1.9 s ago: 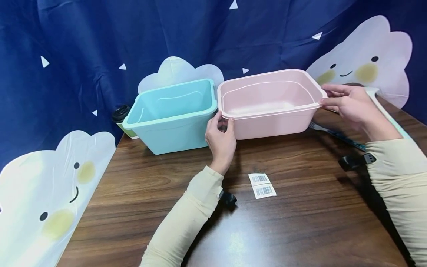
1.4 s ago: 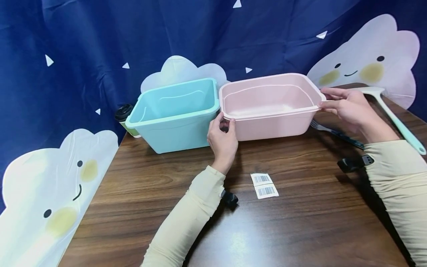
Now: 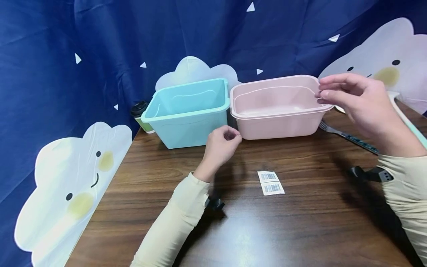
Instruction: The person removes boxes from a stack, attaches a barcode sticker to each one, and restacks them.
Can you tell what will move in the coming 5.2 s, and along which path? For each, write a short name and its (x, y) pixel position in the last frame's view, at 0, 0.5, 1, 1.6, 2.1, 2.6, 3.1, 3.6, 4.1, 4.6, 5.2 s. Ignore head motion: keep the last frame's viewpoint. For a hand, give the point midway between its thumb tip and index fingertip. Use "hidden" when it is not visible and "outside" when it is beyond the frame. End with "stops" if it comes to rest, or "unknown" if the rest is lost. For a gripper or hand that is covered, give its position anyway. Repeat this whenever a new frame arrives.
white barcode sticker: (268, 177) (268, 177) (268, 177) (269, 177) (269, 176) (269, 175) (262, 166) (254, 152) (254, 150) (254, 147) (254, 144)
white barcode sticker: (272, 188) (272, 188) (272, 188) (273, 189) (273, 188) (272, 187) (265, 178) (259, 164) (257, 161) (255, 158) (254, 152)
pale blue sticker backing paper: (270, 182) (270, 182) (270, 182) (271, 183) (271, 182) (270, 181) (263, 172) (256, 158) (256, 155) (255, 152) (254, 148)

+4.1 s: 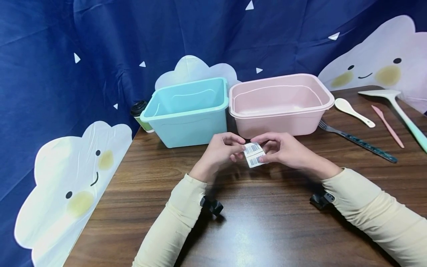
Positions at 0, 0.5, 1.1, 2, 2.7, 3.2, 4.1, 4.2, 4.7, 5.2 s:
white barcode sticker: (252, 149) (252, 147) (252, 144) (249, 143) (250, 141) (254, 141) (262, 136) (262, 136) (259, 137) (248, 138)
white barcode sticker: (256, 160) (253, 157) (252, 151) (253, 154) (254, 154) (254, 158) (253, 169) (253, 171) stops
pale blue sticker backing paper: (254, 154) (253, 152) (252, 147) (252, 148) (252, 146) (255, 150) (251, 161) (251, 162) (252, 166) (245, 164)
left hand: (250, 146) (250, 143) (252, 143) (252, 143) (252, 143) (253, 146) (252, 160) (252, 162) (251, 157) (241, 135)
right hand: (260, 152) (259, 150) (258, 148) (258, 148) (260, 146) (263, 143) (270, 135) (270, 135) (267, 136) (255, 138)

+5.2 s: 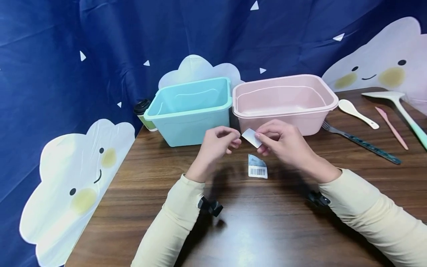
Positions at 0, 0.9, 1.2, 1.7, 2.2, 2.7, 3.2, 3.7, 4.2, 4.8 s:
white barcode sticker: (252, 138) (223, 125) (217, 123) (206, 124) (199, 129) (194, 126) (192, 124) stops
left hand: (245, 135) (223, 123) (215, 120) (206, 122) (198, 128) (194, 128) (190, 125) stops
right hand: (259, 137) (235, 127) (226, 125) (216, 125) (208, 133) (198, 138) (193, 137) stops

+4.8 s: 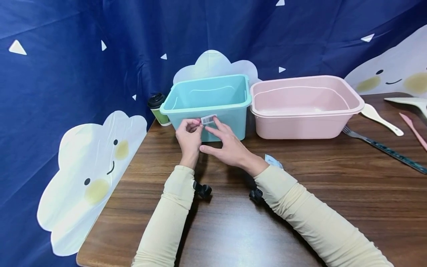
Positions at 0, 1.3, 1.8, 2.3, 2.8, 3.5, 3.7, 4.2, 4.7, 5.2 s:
white barcode sticker: (276, 174) (276, 174) (276, 174) (276, 174) (279, 174) (283, 166) (287, 157) (289, 151) stops
pale blue sticker backing paper: (273, 161) (273, 161) (273, 161) (273, 161) (283, 164) (290, 156) (290, 148) (295, 142) (297, 142) (300, 143)
left hand: (206, 124) (210, 123) (230, 130) (266, 153) (274, 158) (277, 155) (277, 150) (282, 147) stops
right hand: (209, 137) (230, 135) (270, 143) (284, 151) (288, 158) (288, 158) (290, 153) (292, 146) stops

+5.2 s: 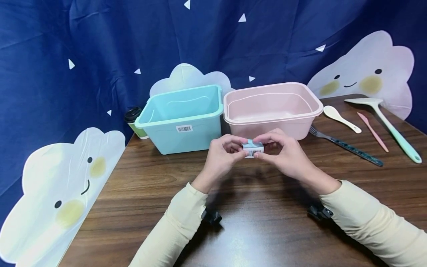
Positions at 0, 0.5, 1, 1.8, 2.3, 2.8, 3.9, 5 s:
white barcode sticker: (254, 152) (254, 151) (254, 150) (254, 149) (254, 150) (254, 150) (254, 151) (263, 141)
pale blue sticker backing paper: (252, 145) (253, 146) (254, 155) (255, 159) (259, 160) (260, 161) (261, 160) (256, 165)
left hand: (253, 148) (254, 147) (253, 147) (254, 147) (256, 151) (256, 153) (257, 155) (253, 162)
right hand: (258, 148) (259, 144) (259, 144) (260, 144) (261, 143) (261, 142) (264, 140) (274, 132)

